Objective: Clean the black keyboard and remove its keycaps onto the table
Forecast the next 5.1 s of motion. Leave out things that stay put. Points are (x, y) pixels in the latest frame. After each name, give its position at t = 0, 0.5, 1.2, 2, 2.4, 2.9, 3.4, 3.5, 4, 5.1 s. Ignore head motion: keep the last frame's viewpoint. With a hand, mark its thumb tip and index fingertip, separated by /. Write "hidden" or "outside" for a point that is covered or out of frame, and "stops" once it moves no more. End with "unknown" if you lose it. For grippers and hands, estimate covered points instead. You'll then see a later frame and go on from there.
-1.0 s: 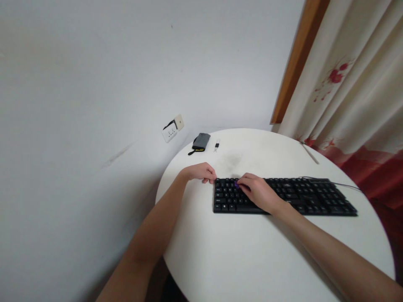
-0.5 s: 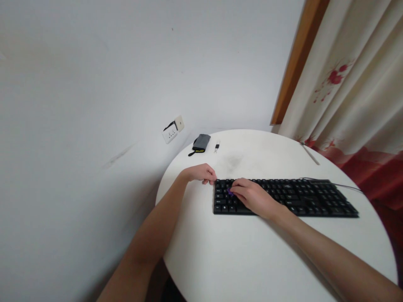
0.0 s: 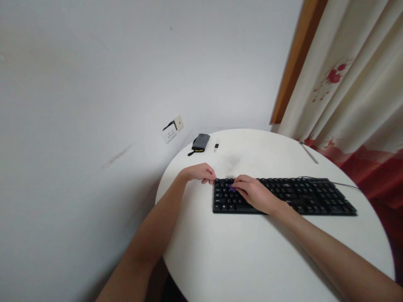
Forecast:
small purple cleaning cloth: (233, 188) (229, 210) (232, 200) (238, 189) (234, 197) (232, 201) (231, 196) (237, 187) (234, 186) (244, 180)
right hand: (238, 186)/(231, 187) (232, 204)/(225, 209) (236, 197)/(230, 202) (241, 189)/(234, 191) (237, 195)/(231, 198) (237, 197)/(231, 202) (236, 192)/(227, 193) (241, 185)/(233, 187) (240, 184)/(232, 185) (247, 182)/(238, 183)

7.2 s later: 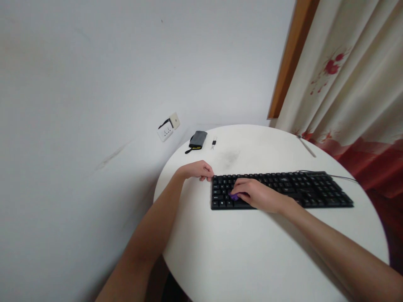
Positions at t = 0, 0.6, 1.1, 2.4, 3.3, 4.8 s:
small purple cleaning cloth: (234, 197) (233, 202) (235, 199) (237, 198) (237, 196) (250, 172)
right hand: (239, 191)/(231, 196) (238, 195)/(230, 201) (241, 194)/(233, 201) (240, 197)/(233, 204) (243, 192)/(234, 197) (253, 172)/(246, 173)

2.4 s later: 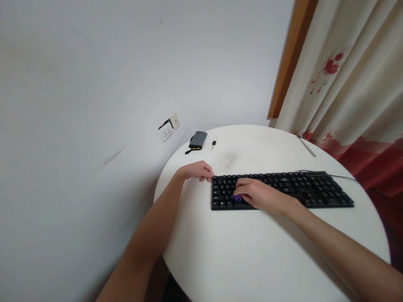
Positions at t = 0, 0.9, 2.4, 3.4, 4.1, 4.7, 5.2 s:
small purple cleaning cloth: (237, 198) (237, 197) (250, 172) (251, 172) (249, 175) (246, 179) (252, 177)
right hand: (241, 197)/(233, 204) (243, 192)/(235, 198) (253, 172)/(247, 174) (254, 173)/(247, 175) (253, 175)/(245, 177) (250, 179)/(243, 183) (255, 176)/(248, 180)

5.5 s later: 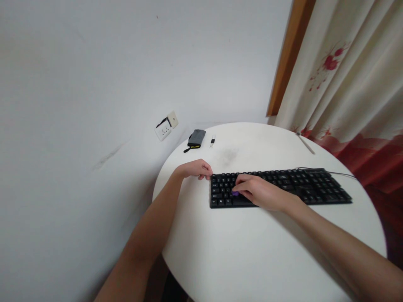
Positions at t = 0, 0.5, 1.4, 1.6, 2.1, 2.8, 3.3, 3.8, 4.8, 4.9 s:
small purple cleaning cloth: (236, 194) (251, 173) (241, 205) (253, 179) (242, 202) (243, 198) (257, 176) (244, 198) (239, 204) (245, 196)
right hand: (241, 190)/(234, 197) (255, 174)/(247, 177) (247, 197)/(238, 206) (257, 179)/(248, 183) (246, 197)/(237, 205) (247, 199)/(240, 205) (261, 177)/(254, 179) (251, 195)/(242, 200) (244, 204)/(237, 211) (251, 194)/(241, 197)

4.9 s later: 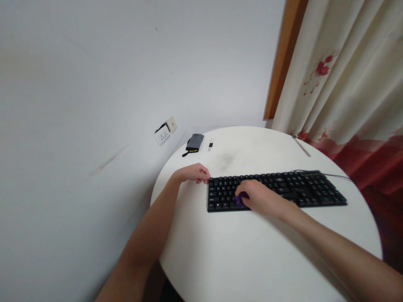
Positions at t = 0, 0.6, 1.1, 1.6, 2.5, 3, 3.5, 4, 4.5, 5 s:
small purple cleaning cloth: (241, 199) (245, 179) (238, 184) (244, 177) (257, 171) (256, 176) (252, 184) (255, 192) (250, 198) (252, 195)
left hand: (209, 179)/(208, 182) (210, 179)/(208, 182) (210, 179)/(207, 182) (210, 179)/(208, 182) (210, 179)/(208, 182) (210, 179)/(208, 182) (210, 179)/(207, 182) (210, 179)/(207, 182) (210, 179)/(208, 182) (228, 188)/(233, 174)
right hand: (246, 197)/(237, 200) (251, 177)/(244, 179) (244, 181)/(236, 184) (250, 175)/(242, 176) (261, 170)/(254, 172) (261, 176)/(252, 177) (257, 183)/(249, 186) (260, 190)/(250, 196) (252, 201)/(244, 206) (258, 194)/(248, 198)

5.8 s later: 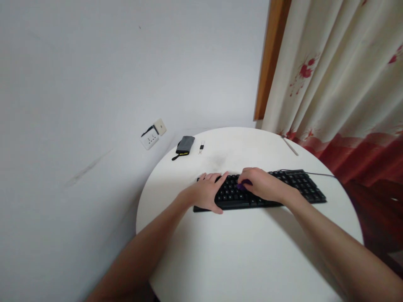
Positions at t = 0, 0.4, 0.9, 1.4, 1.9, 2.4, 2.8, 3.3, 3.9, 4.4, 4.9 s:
small purple cleaning cloth: (242, 185) (240, 185) (228, 193) (228, 184) (232, 180) (236, 175) (231, 180) (232, 182) (235, 181) (232, 184) (235, 179)
left hand: (222, 214)/(229, 173) (213, 213)/(223, 171) stops
right hand: (245, 184)/(238, 188) (245, 183)/(238, 186) (234, 189)/(227, 192) (234, 180)/(228, 182) (238, 178)/(232, 180) (241, 175)/(234, 177) (237, 177)/(231, 178) (237, 179)/(231, 181) (240, 181)/(232, 182) (240, 180)/(231, 182) (242, 178)/(235, 178)

